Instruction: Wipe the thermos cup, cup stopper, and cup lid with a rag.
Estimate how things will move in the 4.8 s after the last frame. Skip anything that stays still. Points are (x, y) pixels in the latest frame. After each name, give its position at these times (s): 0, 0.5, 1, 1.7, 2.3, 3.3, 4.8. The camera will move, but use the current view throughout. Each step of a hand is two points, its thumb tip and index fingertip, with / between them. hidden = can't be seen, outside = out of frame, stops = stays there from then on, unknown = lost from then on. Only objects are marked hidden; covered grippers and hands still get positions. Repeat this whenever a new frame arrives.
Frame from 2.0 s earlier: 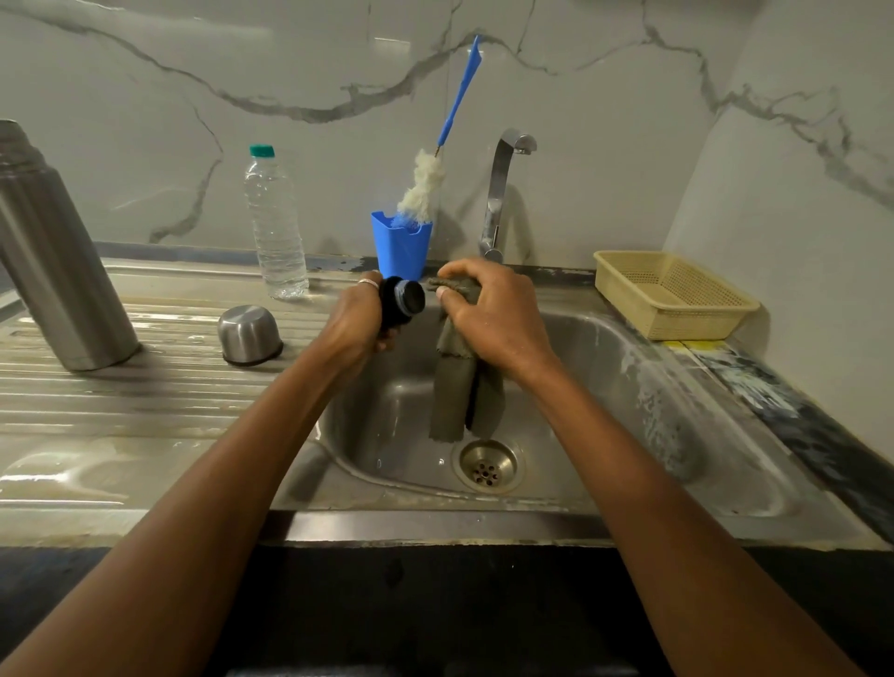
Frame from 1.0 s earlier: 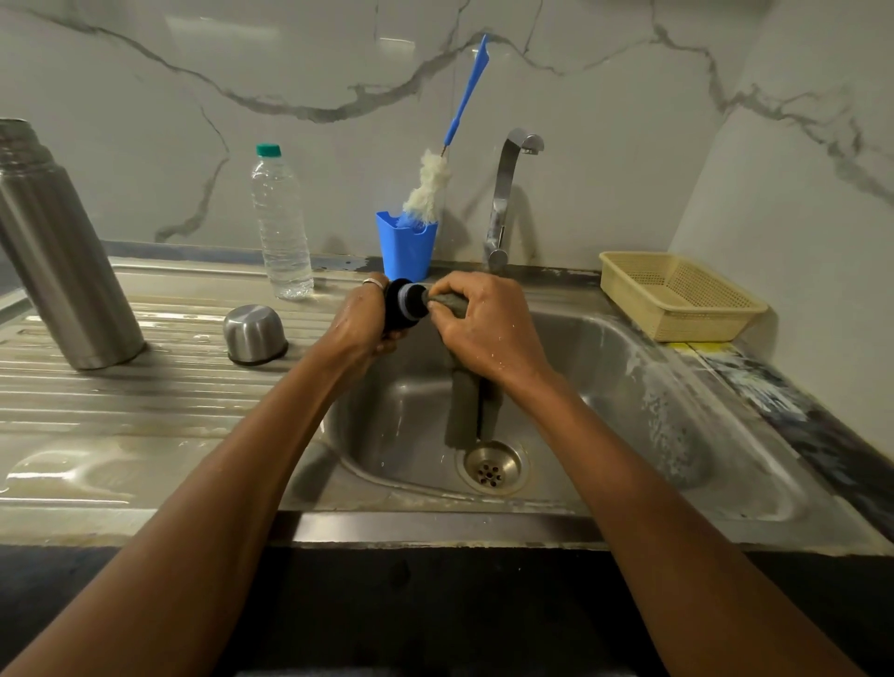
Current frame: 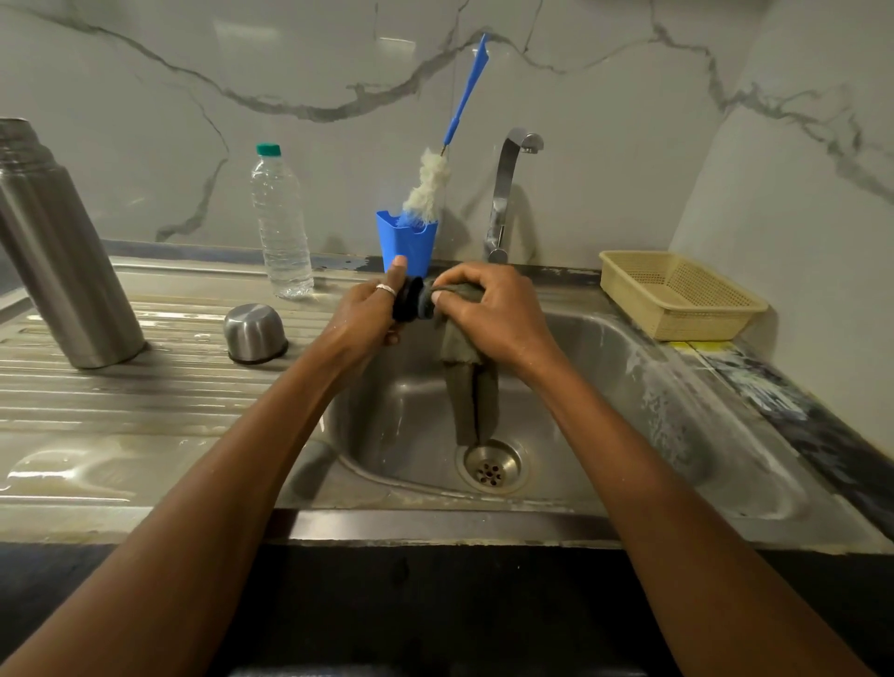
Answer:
black thermos stopper: (413, 299) (421, 299) (406, 301) (418, 315) (422, 322) (415, 313) (433, 300)
olive green rag: (468, 370) (470, 334) (457, 369) (448, 373) (449, 379) (451, 380) (460, 375)
left hand: (402, 256)/(418, 298) (436, 324)/(419, 270) (428, 328)/(420, 281) (431, 345)/(432, 302) (424, 344)/(432, 306) (419, 336)/(424, 301) (437, 328)/(410, 260)
right hand: (440, 294)/(434, 286) (465, 261)/(471, 253) (425, 305)/(425, 293) (443, 294)/(434, 288) (452, 305)/(443, 302) (445, 312)/(441, 314) (462, 308)/(443, 315)

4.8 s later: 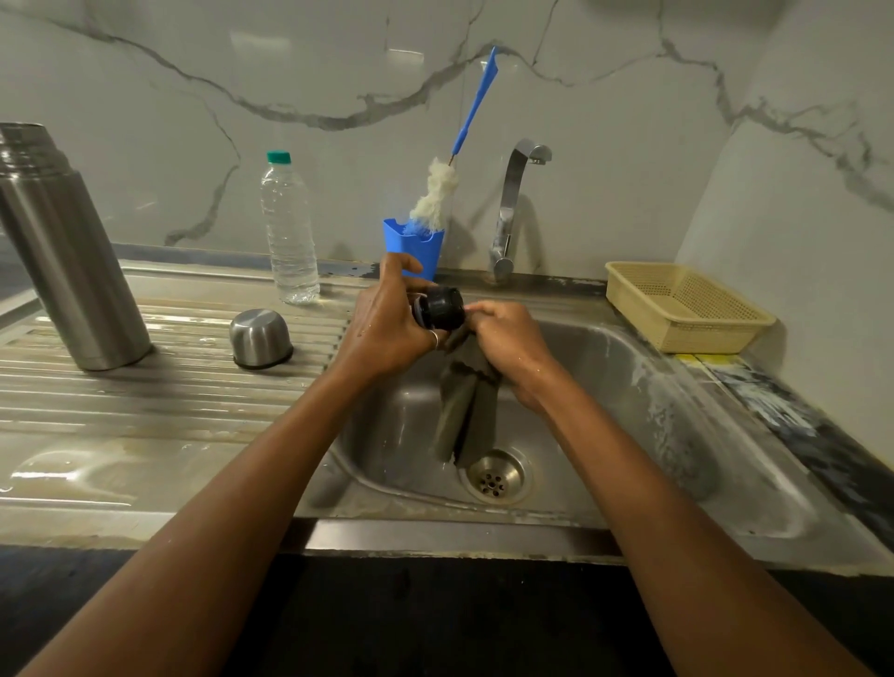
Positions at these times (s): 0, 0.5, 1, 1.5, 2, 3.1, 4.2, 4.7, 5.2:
black thermos stopper: (439, 309) (431, 308) (427, 294) (298, 308) (171, 297) (199, 325) (192, 334) stops
steel thermos cup lid: (260, 339) (260, 339) (260, 339) (260, 339) (260, 339) (260, 339) (364, 276) (437, 315) hidden
olive green rag: (465, 384) (468, 368) (473, 346) (405, 343) (373, 354) (371, 364) (413, 308) (457, 347) (444, 361)
left hand: (443, 337)/(417, 269) (438, 334)/(427, 290) (452, 318)/(422, 271) (326, 336)/(289, 289) (193, 308)/(139, 273) (202, 352)/(160, 328) (381, 255)/(358, 271) (436, 285)/(463, 301) (421, 270)/(456, 283)
right hand: (468, 317)/(449, 324) (465, 290)/(449, 283) (503, 281)/(496, 267) (424, 261)/(413, 252) (385, 286)/(379, 275) (376, 296)/(368, 287) (436, 234)/(435, 226) (468, 282)/(457, 282) (448, 281)/(435, 272)

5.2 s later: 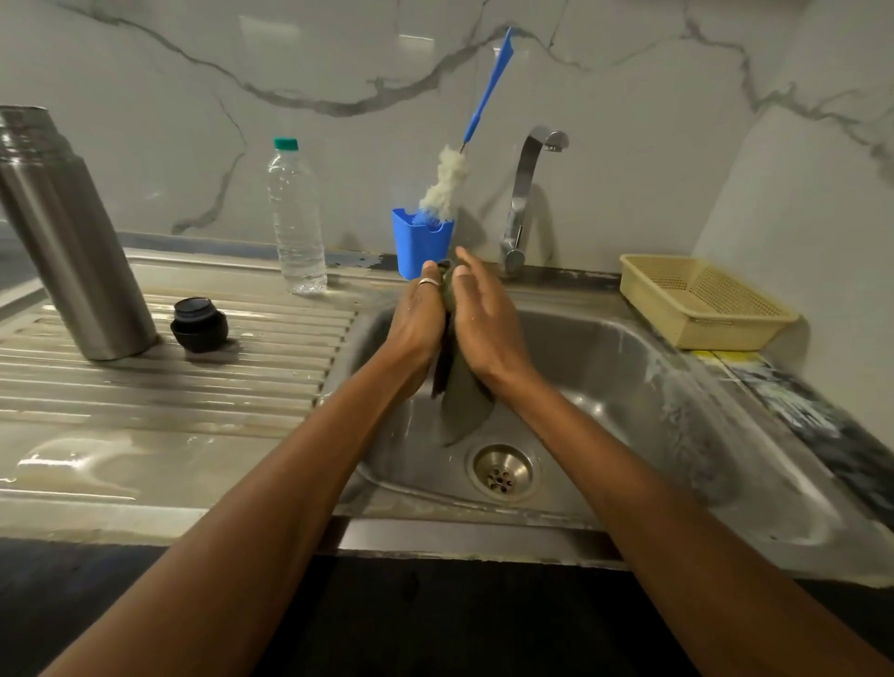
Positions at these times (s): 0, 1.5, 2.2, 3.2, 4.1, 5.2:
steel thermos cup lid: hidden (449, 303) (447, 298) (439, 309) (476, 312) hidden
olive green rag: (454, 356) (456, 361) (460, 354) (449, 362) (476, 370) (455, 356)
left hand: (431, 262)/(468, 275) (419, 259)/(445, 284) (430, 270)/(466, 282) (417, 284)/(451, 297) (459, 272)/(458, 291) (448, 307)/(473, 322)
right hand: (459, 273)/(446, 264) (480, 267)/(443, 289) (470, 270)/(448, 273) (467, 271)/(450, 279) (493, 284)/(471, 307) (458, 294)/(447, 296)

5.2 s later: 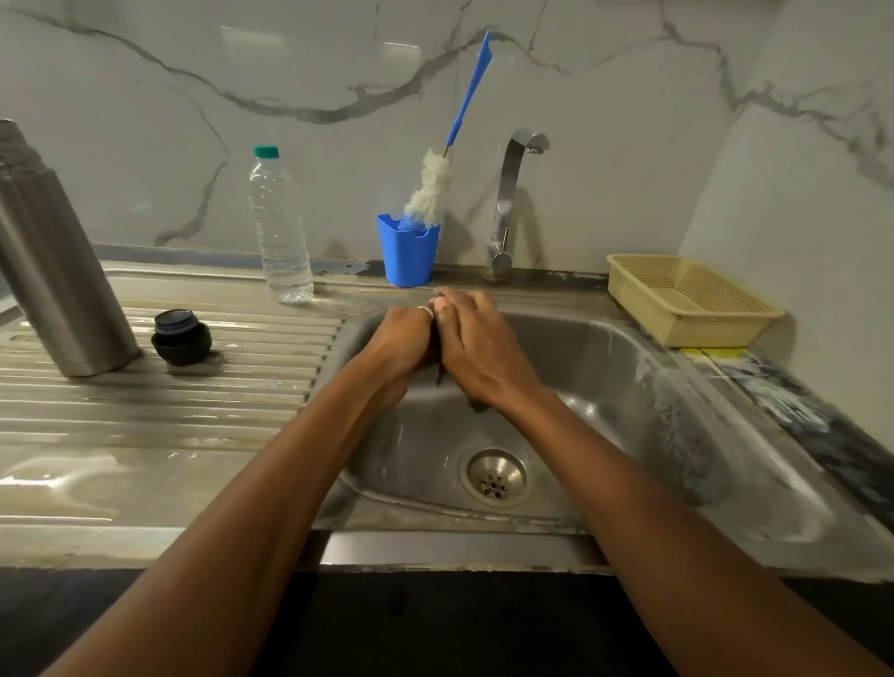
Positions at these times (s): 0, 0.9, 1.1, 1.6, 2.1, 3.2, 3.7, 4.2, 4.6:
steel thermos cup lid: hidden (459, 328) (456, 326) (464, 317) (459, 314) hidden (429, 315) (433, 318) (434, 310)
olive green rag: (441, 360) (469, 373) (473, 390) (466, 371) (464, 367) (444, 367) (432, 377) (439, 376) (440, 369)
left hand: (433, 311)/(459, 325) (452, 293)/(475, 331) (451, 301)/(473, 319) (449, 289)/(478, 308) (452, 292)/(477, 316) (407, 252)/(450, 304) (394, 259)/(449, 304) (401, 263)/(454, 292) (412, 250)/(444, 292)
right hand: (442, 297)/(432, 299) (482, 296)/(451, 324) (481, 277)/(460, 299) (486, 288)/(455, 304) (474, 279)/(456, 305) (415, 311)/(428, 317) (410, 350)/(411, 321) (422, 357)/(429, 303) (415, 359)/(407, 322)

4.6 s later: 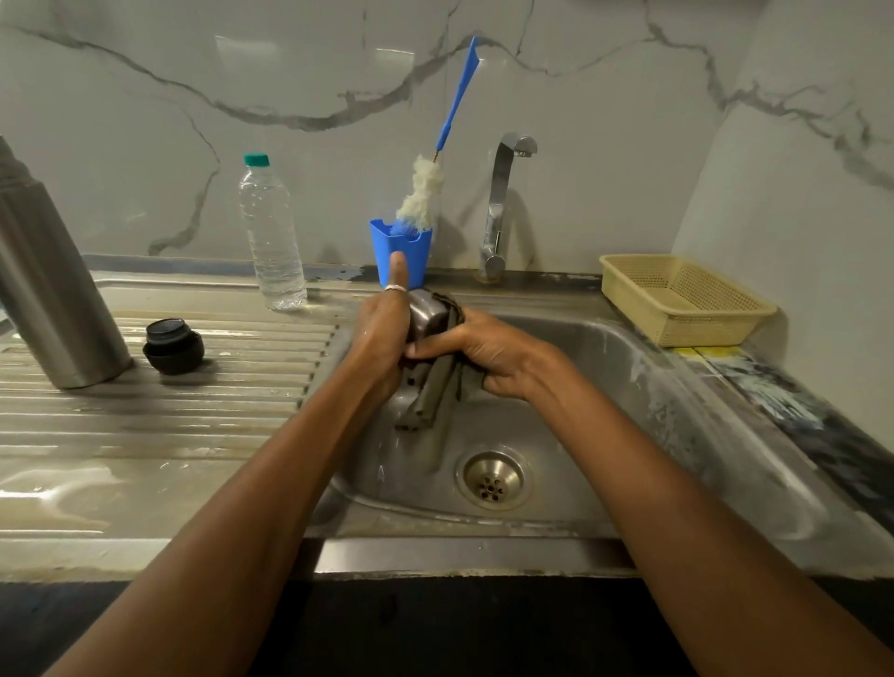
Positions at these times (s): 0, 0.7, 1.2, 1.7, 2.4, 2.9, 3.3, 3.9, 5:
steel thermos cup lid: (426, 315) (409, 319) (386, 316) (418, 314) (428, 307) (422, 324) (427, 302) (416, 305) (267, 333)
olive green rag: (433, 374) (461, 354) (388, 391) (408, 380) (419, 377) (448, 388) (457, 368) (462, 353) (440, 362)
left hand: (403, 256)/(436, 298) (398, 297)/(414, 298) (382, 289)/(398, 302) (401, 261)/(431, 308) (418, 267)/(436, 295) (414, 279)/(427, 307) (415, 274)/(435, 314) (436, 309)/(419, 287) (293, 335)/(238, 301)
right hand: (408, 364)/(399, 328) (468, 307)/(460, 297) (403, 369)/(386, 352) (434, 349)/(430, 353) (425, 344)/(415, 321) (420, 356)/(421, 350) (438, 343)/(425, 329) (449, 308)/(433, 294) (428, 313)/(429, 309)

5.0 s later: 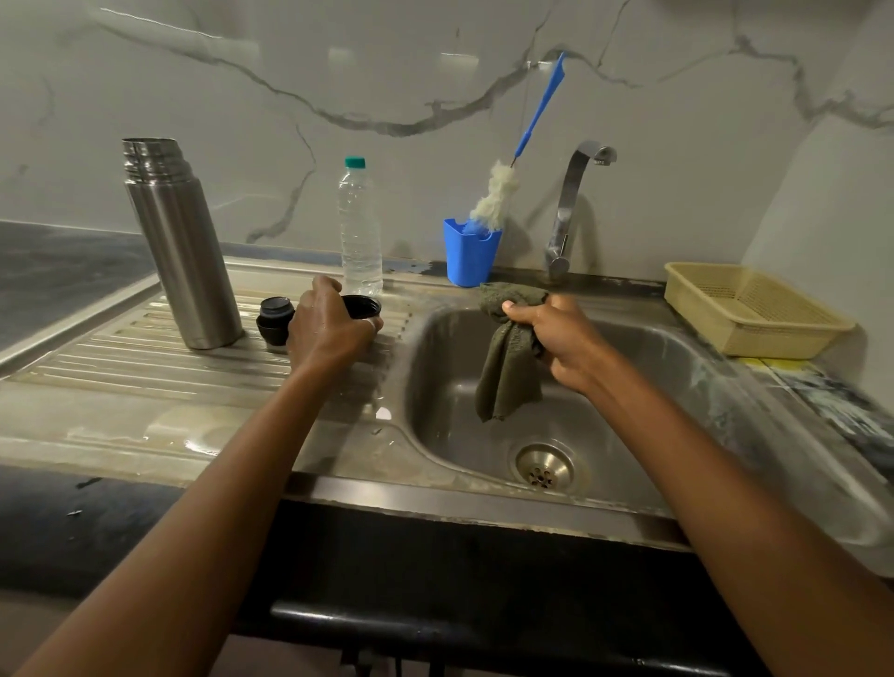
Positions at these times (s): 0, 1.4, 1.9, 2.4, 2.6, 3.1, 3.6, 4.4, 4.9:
olive green rag: (508, 352) (532, 325) (541, 329) (515, 359) (516, 356) (558, 314) (743, 269) (743, 310) hidden
left hand: (380, 318)/(336, 286) (511, 286)/(515, 294) (540, 320)/(504, 291) (520, 352)/(509, 337) (524, 340)/(509, 339) (560, 321)/(535, 295) (720, 265)/(727, 243) (732, 268)/(726, 261) (696, 278)/(682, 264)
right hand: (502, 306)/(502, 303) (553, 276)/(540, 285) (564, 276)/(554, 285) (534, 359)/(538, 306) (526, 351)/(534, 345) (570, 302)/(577, 294) (776, 248)/(767, 243) (765, 280)/(757, 274) (720, 281)/(718, 298)

